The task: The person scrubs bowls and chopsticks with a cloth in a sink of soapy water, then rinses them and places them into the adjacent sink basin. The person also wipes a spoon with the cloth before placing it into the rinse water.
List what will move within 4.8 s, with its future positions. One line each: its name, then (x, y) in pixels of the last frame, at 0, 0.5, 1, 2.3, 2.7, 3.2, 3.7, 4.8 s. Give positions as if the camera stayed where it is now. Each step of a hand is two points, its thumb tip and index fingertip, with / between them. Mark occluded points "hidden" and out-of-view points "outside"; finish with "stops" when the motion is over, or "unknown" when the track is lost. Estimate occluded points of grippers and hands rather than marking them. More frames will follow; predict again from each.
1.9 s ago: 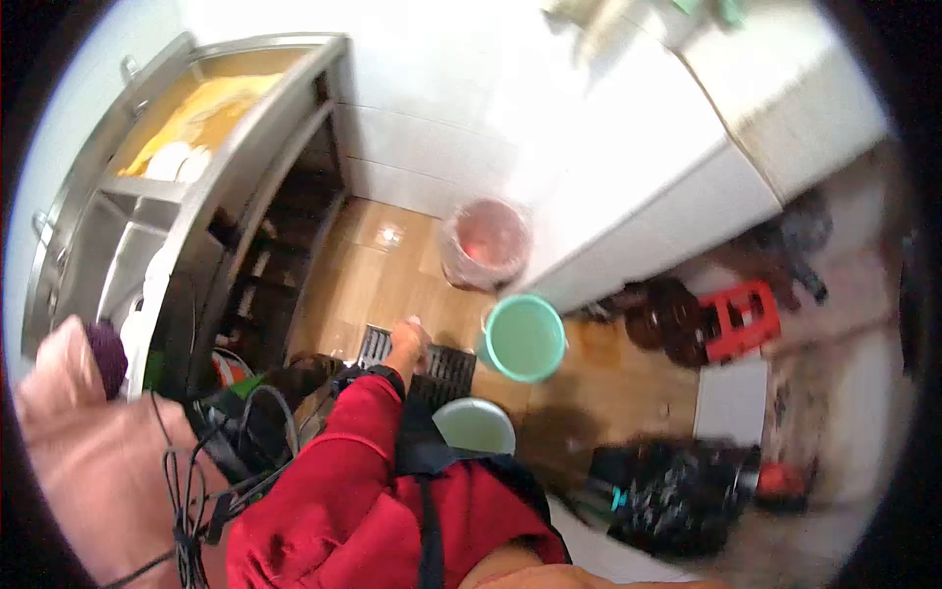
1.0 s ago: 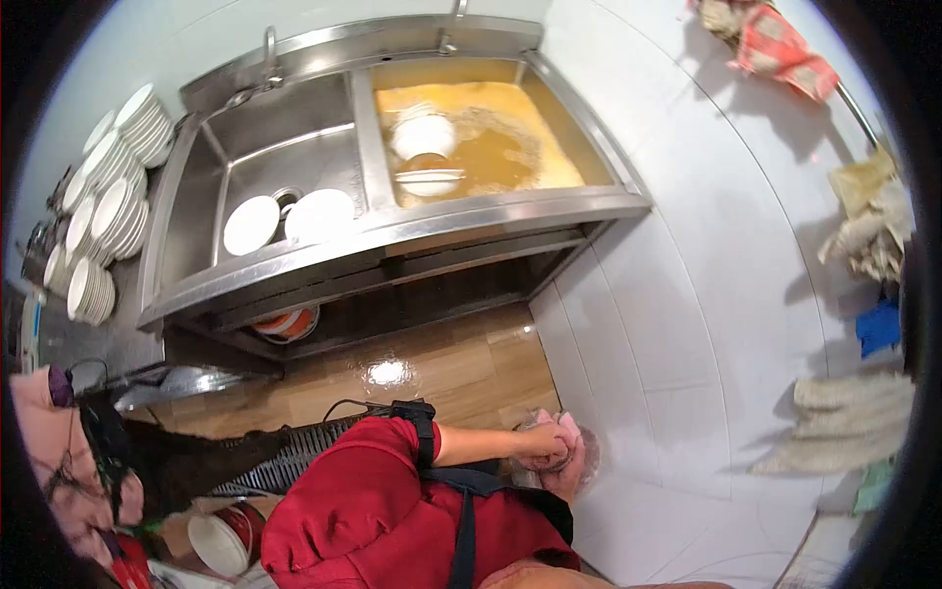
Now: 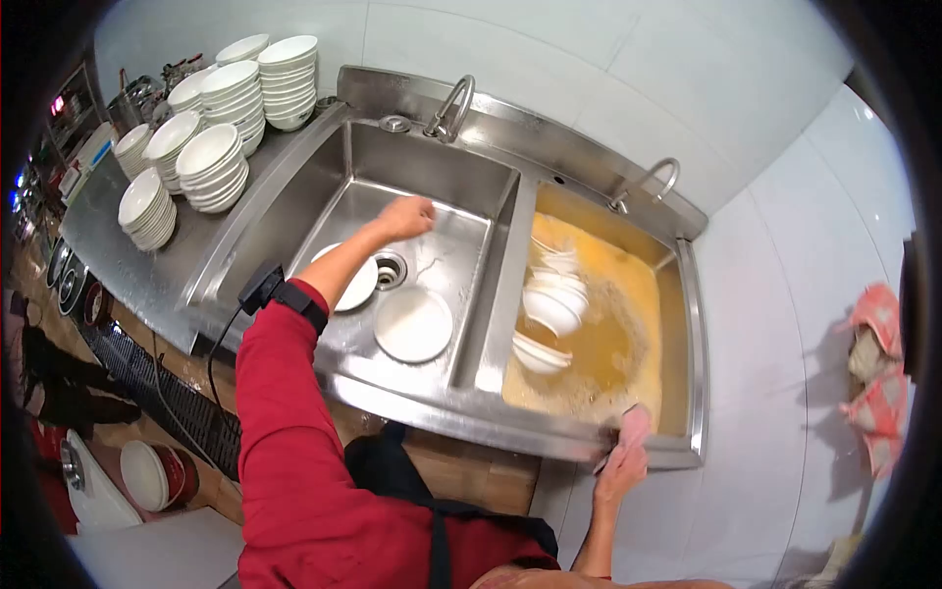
pink dishcloth: (631, 431) (613, 410) (610, 407) (614, 414) (612, 409) (612, 408) (612, 410) hidden
round metal drain stopper: (395, 124) (400, 126) (404, 128) (388, 269) stops
left hand: (429, 224)/(432, 219) (403, 138)/(407, 115) (406, 141)/(405, 129) (413, 232)/(409, 226) (456, 127)/(439, 127) (454, 125)/(438, 127) (441, 126)/(436, 129) unknown
right hand: (625, 451)/(638, 438) (612, 423)/(622, 414) (610, 419)/(620, 412) (613, 428)/(623, 416) (612, 422)/(624, 413) stops

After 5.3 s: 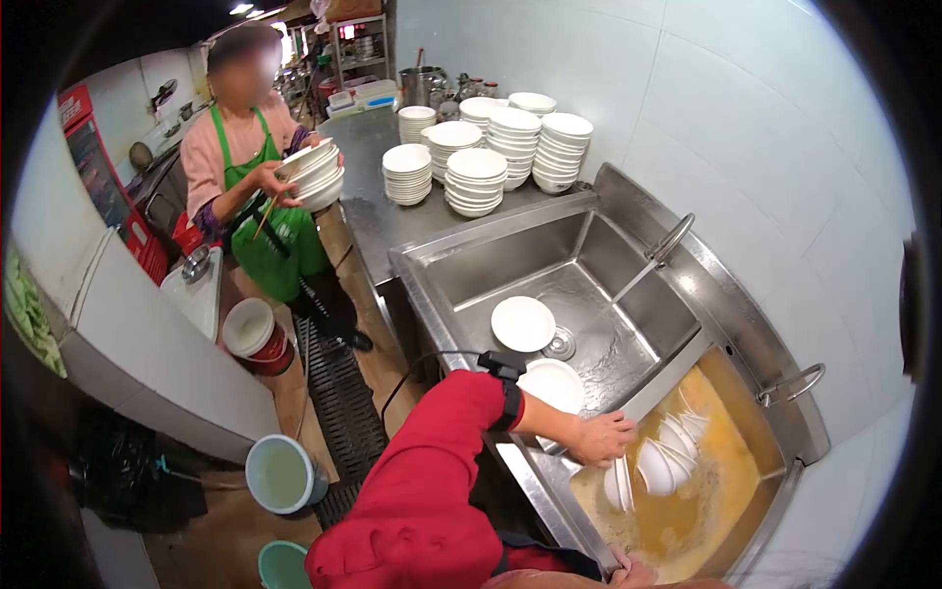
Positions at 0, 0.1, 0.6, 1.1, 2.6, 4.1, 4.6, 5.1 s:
pink dishcloth: (621, 558) (620, 557) (617, 546) (625, 561) (633, 566) (671, 548) (707, 541) (678, 523)
white bowl: (306, 158) (306, 158) (306, 158) (306, 158) (306, 158) (643, 448) (654, 469) (680, 535)
stack of white bowls: (318, 184) (318, 184) (318, 184) (318, 184) hidden (665, 491) (654, 499) (702, 520)
left hand: (606, 469)/(613, 457) (604, 467)/(611, 455) (589, 485)/(599, 473) (597, 534)/(595, 518) (601, 528)/(594, 520) (637, 465)/(631, 452) (644, 458)/(653, 433) (670, 506)/(687, 486)
right hand: (624, 572)/(636, 561) (627, 566)/(642, 554) (624, 555)/(625, 554) (636, 576)/(633, 566) (640, 576)/(638, 576) (682, 547)/(672, 550) (717, 538)/(708, 538) (659, 536)/(674, 523)

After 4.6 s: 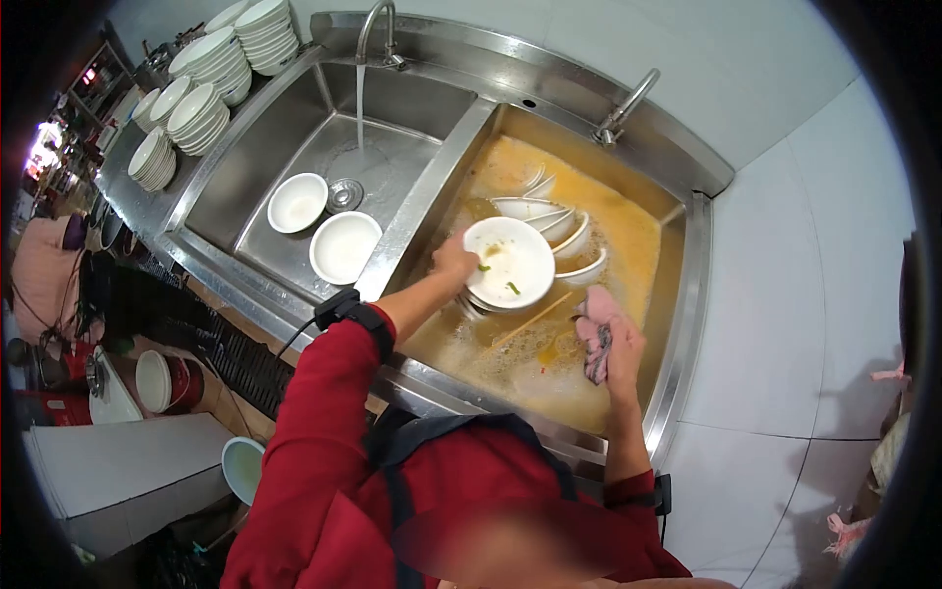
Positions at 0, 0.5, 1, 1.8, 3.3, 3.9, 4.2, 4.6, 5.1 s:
pink dishcloth: (596, 327) (554, 314) (559, 319) (598, 276) (594, 298) (530, 315) (524, 306) (485, 336) (490, 270)
white bowl: (508, 262) (557, 331) (550, 324) (579, 293) (604, 284) (529, 299) (502, 317) (497, 312) (486, 326)
stack of white bowls: (496, 300) (539, 312) (521, 312) (556, 288) (587, 269) (588, 282) stops
left hand: (471, 259)/(469, 228) (530, 299)/(537, 268) (480, 285)/(480, 250) (515, 309)/(527, 288) (476, 302)/(475, 292) (532, 288)/(531, 294) (498, 287)/(502, 299) (484, 281)/(493, 297) (464, 318)/(480, 304)
right hand: (608, 320)/(596, 322) (537, 339)/(550, 315) (536, 339)/(545, 328) (577, 280)/(580, 281) (562, 309)/(580, 298) (513, 338)/(518, 324) (513, 332)/(509, 308) (492, 345)/(487, 340) (497, 287)/(495, 266)

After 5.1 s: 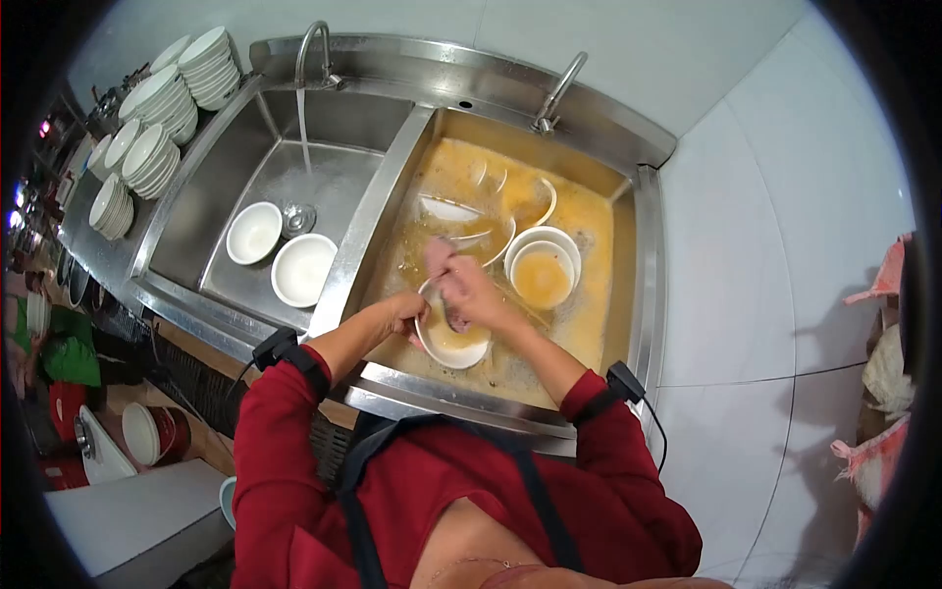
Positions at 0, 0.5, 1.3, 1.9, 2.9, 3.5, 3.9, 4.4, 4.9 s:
pink dishcloth: (443, 269) (459, 313) (456, 299) hidden (449, 293) (447, 296) (519, 346) (478, 332) hidden
white bowl: (452, 327) (452, 261) (464, 321) (485, 310) (477, 303) (477, 351) (475, 335) (456, 277) (477, 301)
left hand: (426, 320)/(441, 305) (418, 280)/(427, 239) (455, 299)/(455, 299) (453, 272)/(459, 293) (451, 297)/(462, 292) (479, 331)/(486, 316) (473, 311)/(479, 308) (463, 289)/(458, 283) (454, 283)/(451, 258)
right hand: (452, 285)/(447, 265) (469, 289)/(463, 291) (445, 332)/(439, 307) (503, 289)/(489, 290) (456, 320)/(456, 301) (470, 303)/(466, 291) (490, 280)/(483, 296) (491, 271)/(467, 284) (510, 297)/(497, 289)

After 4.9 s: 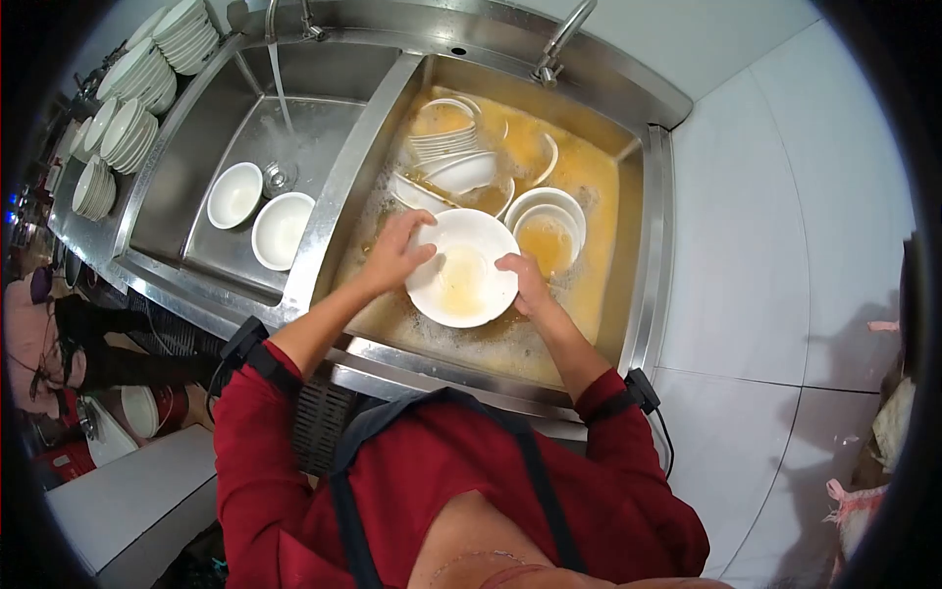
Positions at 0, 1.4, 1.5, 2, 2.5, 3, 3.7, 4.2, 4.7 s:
pink dishcloth: hidden (461, 300) (473, 324) (532, 273) (531, 230) (542, 272) (530, 294) (471, 274) (497, 281)
white bowl: (462, 267) (441, 259) (457, 246) (277, 144) (312, 157) stops
wooden chopstick: (518, 269) (518, 269) (518, 269) hidden hidden hidden (468, 245) (462, 248) (439, 243)
left hand: (435, 247)/(432, 220) (432, 253)/(432, 240) (421, 257)/(432, 226) (262, 152)/(257, 140) (295, 164)/(296, 165) (436, 208)/(440, 201) (454, 273)/(445, 280) (464, 278)/(465, 289) (435, 274)/(436, 286)
right hand: (499, 263)/(486, 252) (450, 275)/(447, 256) (462, 299)/(457, 280) (544, 245)/(540, 240) (512, 249)/(523, 235) (544, 232)/(539, 238) (542, 253)/(539, 251) (475, 264)/(466, 245) (492, 260)/(489, 252)

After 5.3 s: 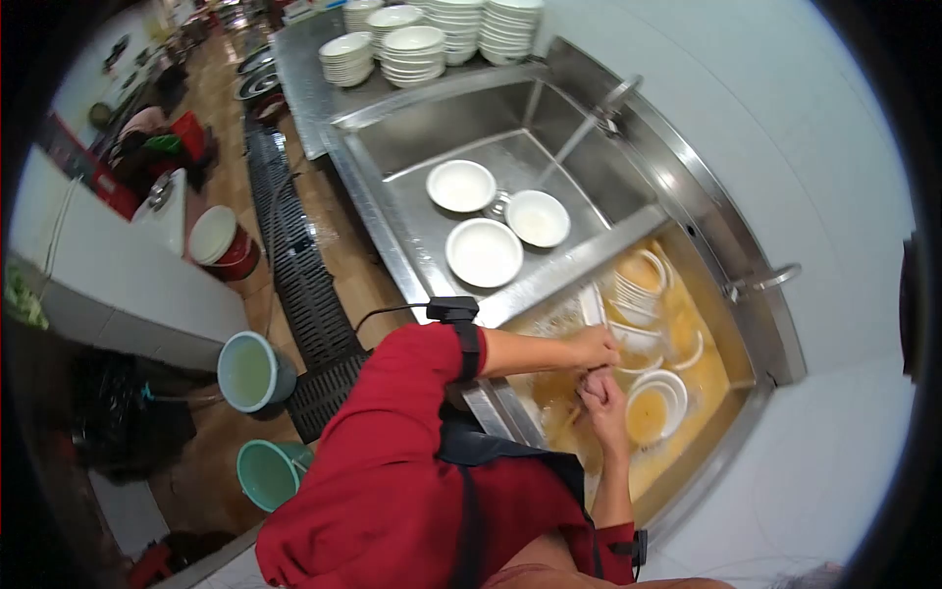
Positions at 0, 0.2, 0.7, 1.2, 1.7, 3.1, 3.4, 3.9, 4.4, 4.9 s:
pink dishcloth: (592, 389) (590, 393) (636, 432) (651, 412) (654, 417) (627, 452) (635, 427) (622, 448) (657, 421) hidden
wooden chopstick: (592, 386) (605, 354) (593, 266) (575, 181) (575, 181) hidden hidden hidden hidden hidden
left hand: (617, 358)/(608, 360) (621, 328)/(614, 333) (581, 136)/(578, 115) (617, 390)/(615, 385) (624, 411)/(620, 407) (567, 382)/(568, 380) (563, 387)/(563, 384) (586, 466)/(596, 457) (569, 445)/(573, 431) (582, 437)/(578, 425)
right hand: (588, 393)/(589, 386) (588, 401)/(589, 394) (648, 428)/(653, 422) (625, 416)/(644, 400) (627, 421)/(645, 405) (641, 446)/(641, 439) (641, 431)/(641, 425) (636, 438)/(635, 430) (626, 424)/(644, 413) (635, 416)/(640, 413)

